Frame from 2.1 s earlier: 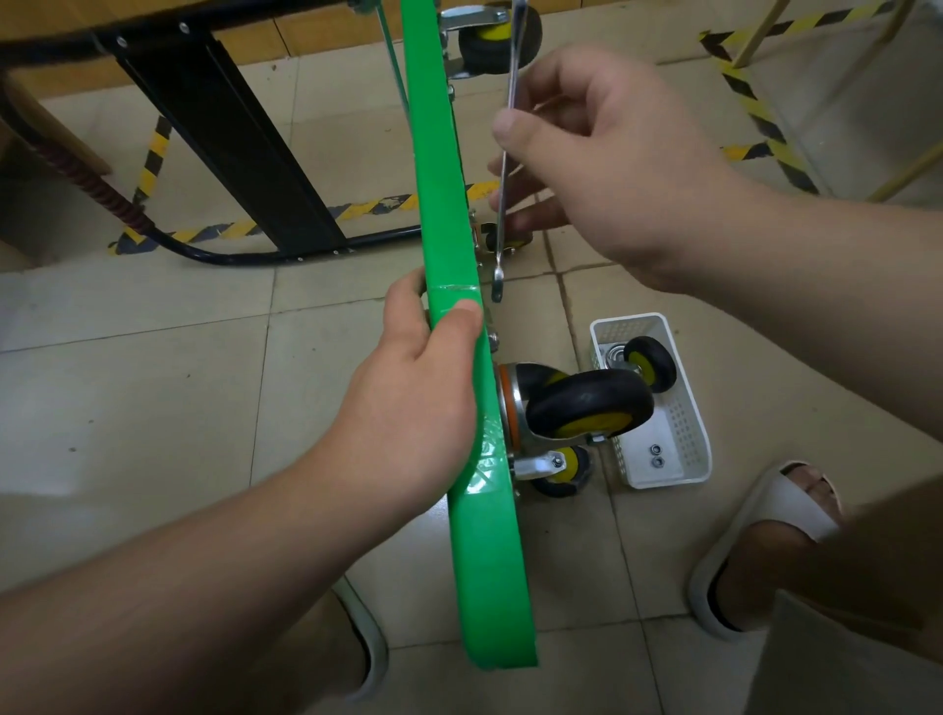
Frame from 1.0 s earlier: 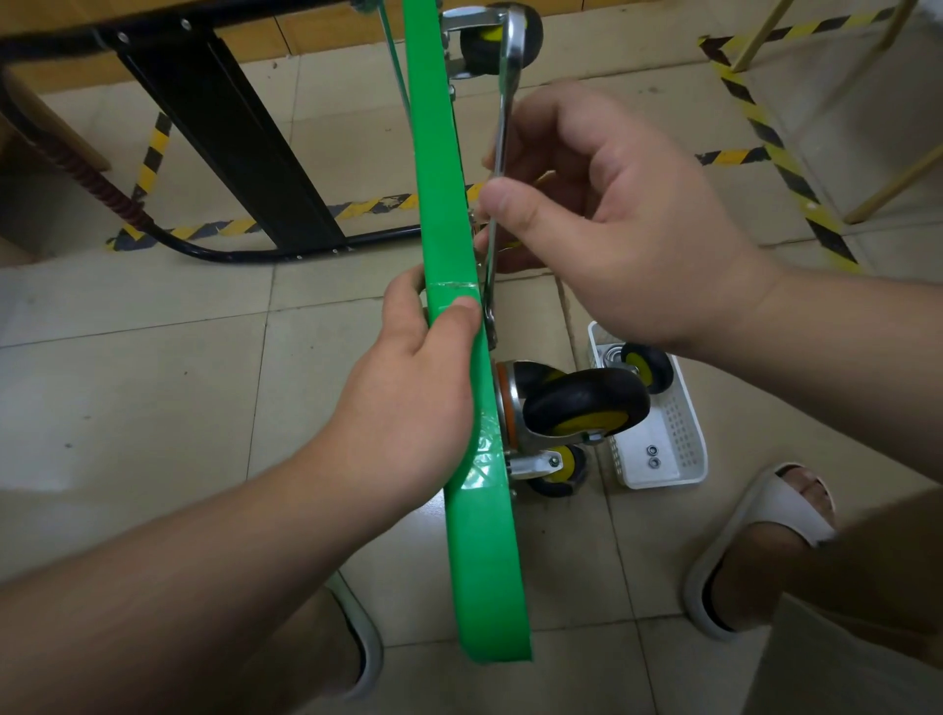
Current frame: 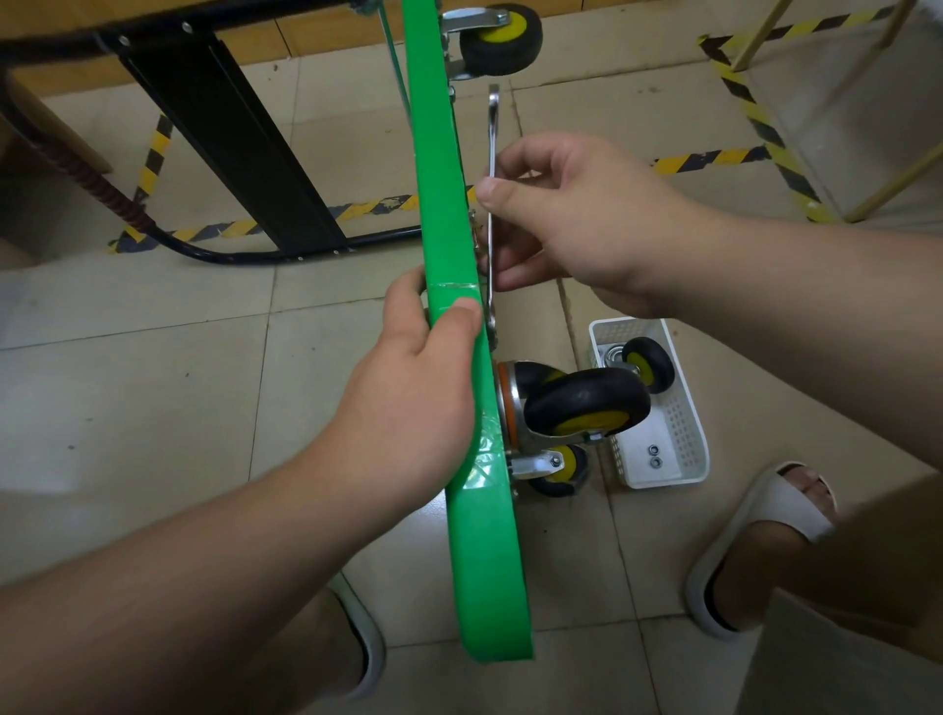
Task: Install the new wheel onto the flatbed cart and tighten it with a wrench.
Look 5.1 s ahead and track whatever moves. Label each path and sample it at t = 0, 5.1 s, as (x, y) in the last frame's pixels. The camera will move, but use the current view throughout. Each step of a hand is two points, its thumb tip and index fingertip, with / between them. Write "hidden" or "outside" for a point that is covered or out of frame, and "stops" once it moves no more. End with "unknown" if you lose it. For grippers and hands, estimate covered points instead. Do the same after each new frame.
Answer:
silver open-end wrench: (492, 215) (646, 434)
left hand: (460, 287)/(455, 250) (464, 283)/(480, 275)
right hand: (486, 187)/(479, 200) (666, 438)/(678, 423)

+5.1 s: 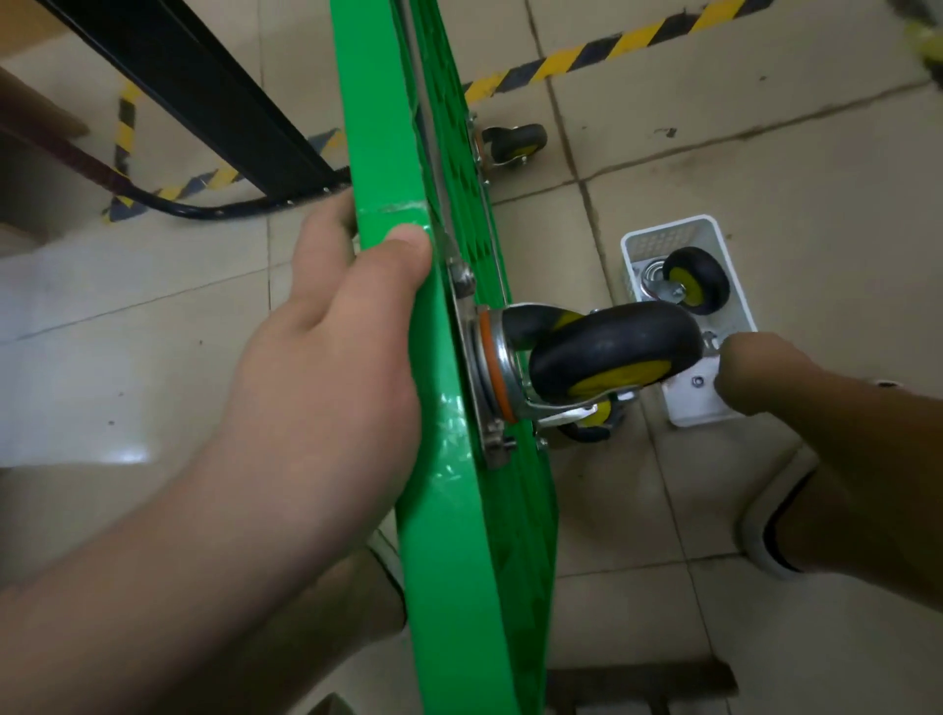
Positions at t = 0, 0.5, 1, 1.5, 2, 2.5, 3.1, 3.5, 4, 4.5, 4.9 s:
small steel nut: hidden (727, 300) (684, 223) (578, 425) (528, 462) (519, 442) stops
left hand: (411, 202)/(430, 186) (398, 212)/(395, 165) stops
right hand: (719, 368)/(734, 348) (734, 285)/(733, 305) (670, 208)/(680, 238) (593, 431)/(577, 412) (533, 481)/(530, 465) (525, 448)/(516, 452) (527, 452)/(518, 462) (522, 430)/(528, 476) (524, 432)/(526, 474) (524, 432)/(511, 467) (528, 423)/(526, 483)

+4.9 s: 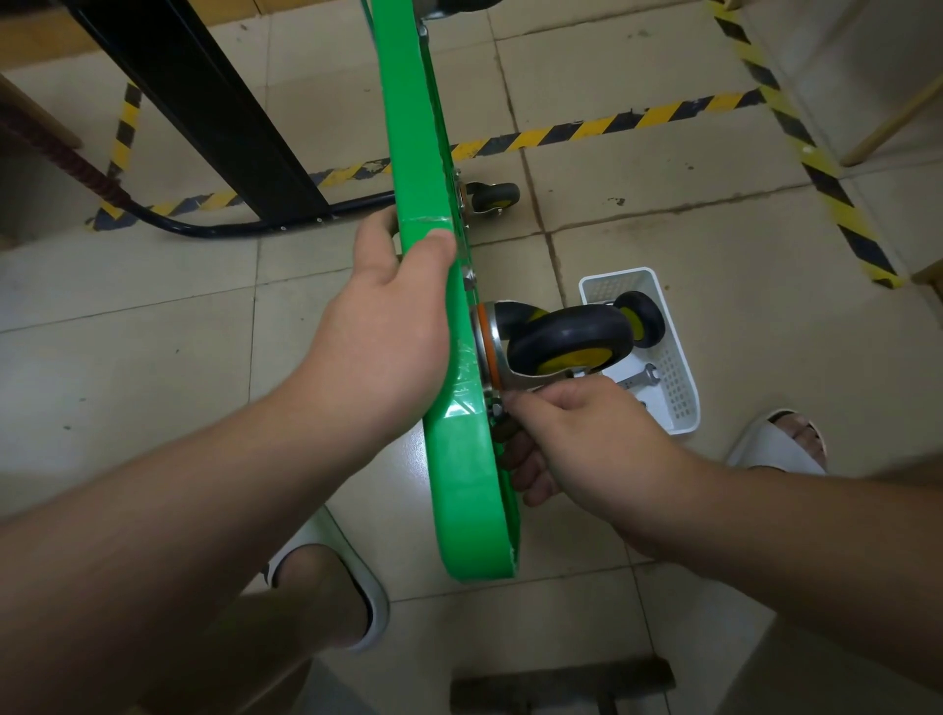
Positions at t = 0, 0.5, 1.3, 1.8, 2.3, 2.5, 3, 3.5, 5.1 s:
right hand: (505, 395)/(501, 445) (505, 408)/(501, 447) (509, 422)/(489, 437) (496, 419)/(480, 415) (498, 411)/(483, 427) (491, 401)/(485, 440) (491, 400)/(488, 436) (509, 414)/(490, 428) (494, 399)/(495, 443)

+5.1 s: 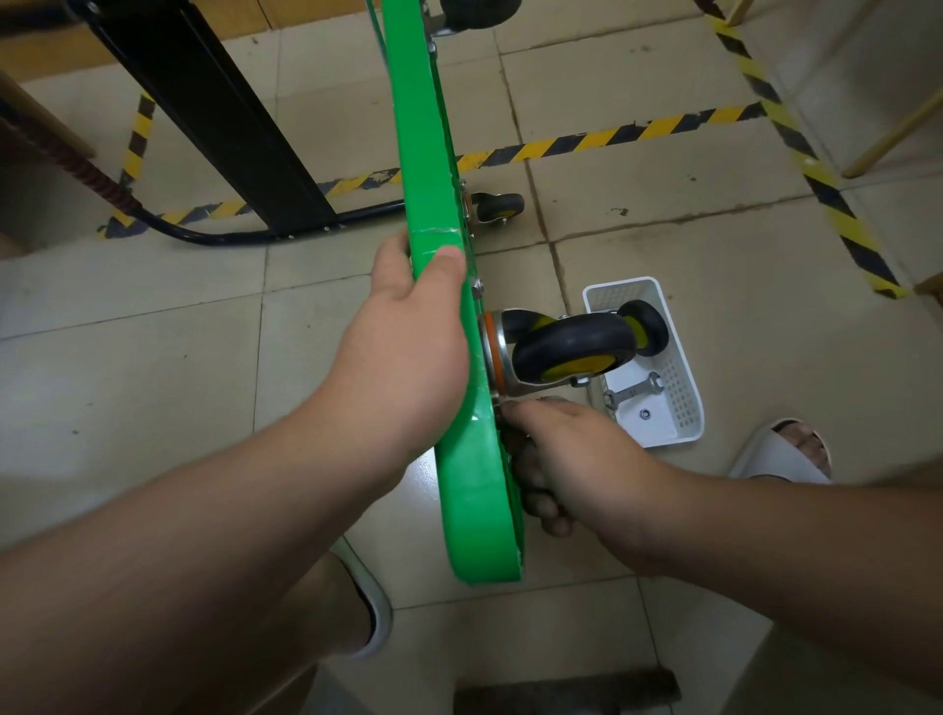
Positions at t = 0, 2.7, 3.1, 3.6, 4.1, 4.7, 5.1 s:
silver open-end wrench: (634, 391) (652, 393) (666, 363) (679, 315) (604, 464) (563, 453) (536, 445)
left hand: (436, 237)/(434, 207) (461, 264)/(466, 223) (434, 240)/(428, 211) (445, 240)/(433, 216) (444, 240)/(436, 217) (439, 239)/(433, 212) (436, 239)/(428, 209)
right hand: (501, 406)/(502, 449) (660, 395)/(656, 390) (651, 346)/(644, 351) (653, 275)/(636, 286) (581, 445)/(577, 442) (551, 460)/(551, 448) (535, 458)/(532, 444)

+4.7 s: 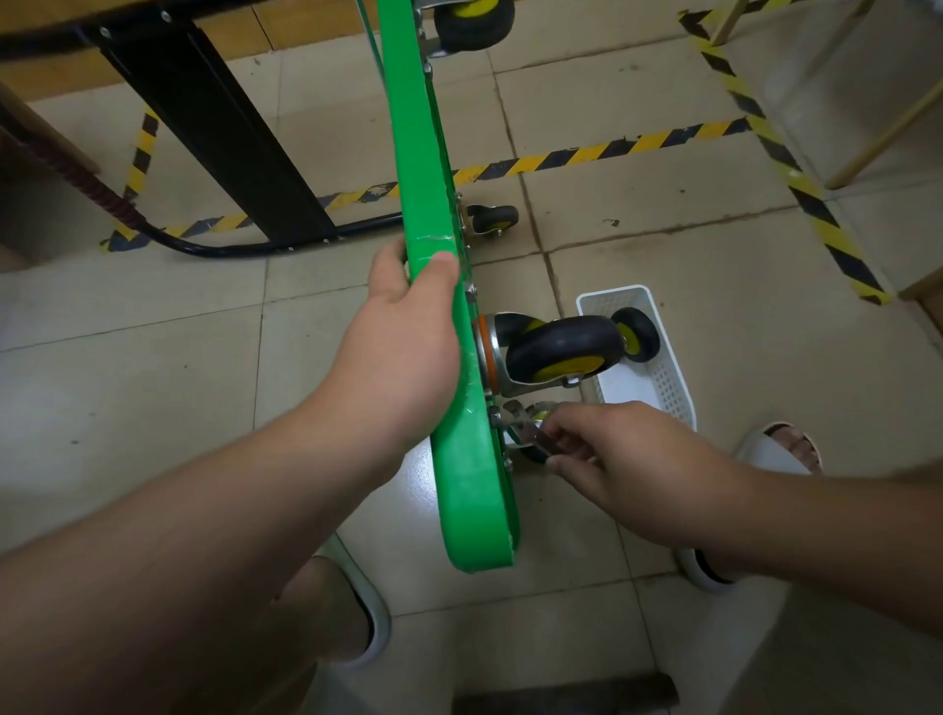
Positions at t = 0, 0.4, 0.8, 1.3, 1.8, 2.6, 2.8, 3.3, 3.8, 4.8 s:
silver open-end wrench: (554, 450) (529, 444) (528, 470) (541, 515) (568, 547) (535, 437) (525, 432) (516, 454) (541, 530) (560, 486)
right hand: (544, 458)/(543, 447) (528, 457)/(525, 444) (520, 469)/(525, 465) (514, 456)/(520, 494) (534, 494)/(543, 514) (524, 447)/(516, 427) (520, 445)/(508, 425) (507, 450)/(496, 431) (514, 465)/(522, 497) (537, 470)/(537, 462)

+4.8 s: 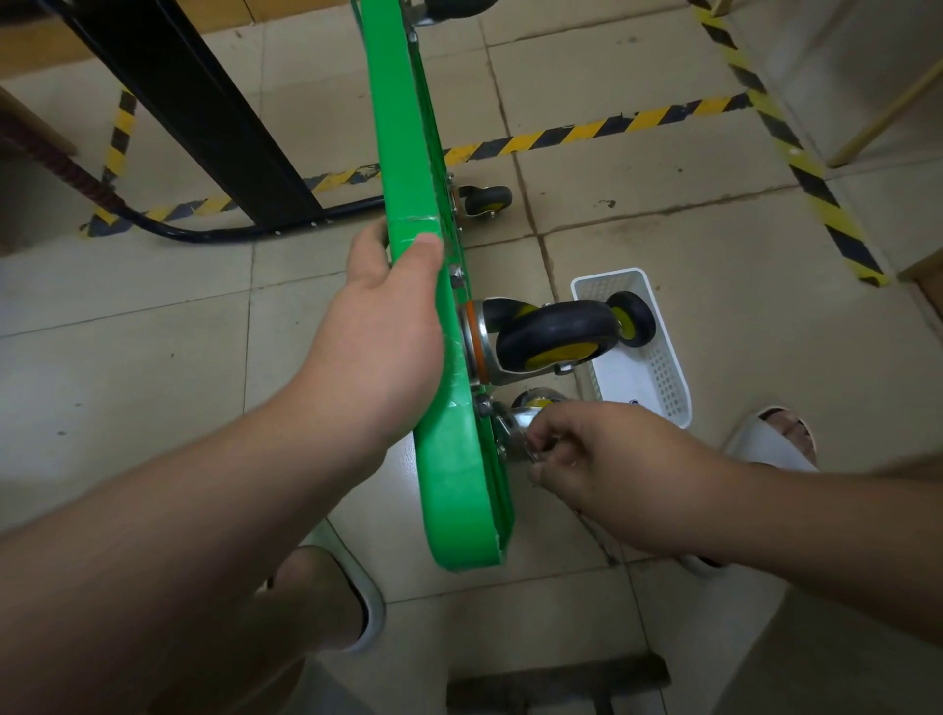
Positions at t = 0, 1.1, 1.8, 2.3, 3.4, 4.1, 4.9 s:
silver open-end wrench: (551, 478) (513, 450) (529, 487) (554, 514) (515, 426) (526, 527) (551, 508)
right hand: (528, 461)/(528, 453) (502, 447)/(493, 428) (494, 436)/(503, 464) (520, 482)/(520, 485) (505, 436)/(496, 418) (507, 463)/(522, 499) (521, 480)/(527, 492)

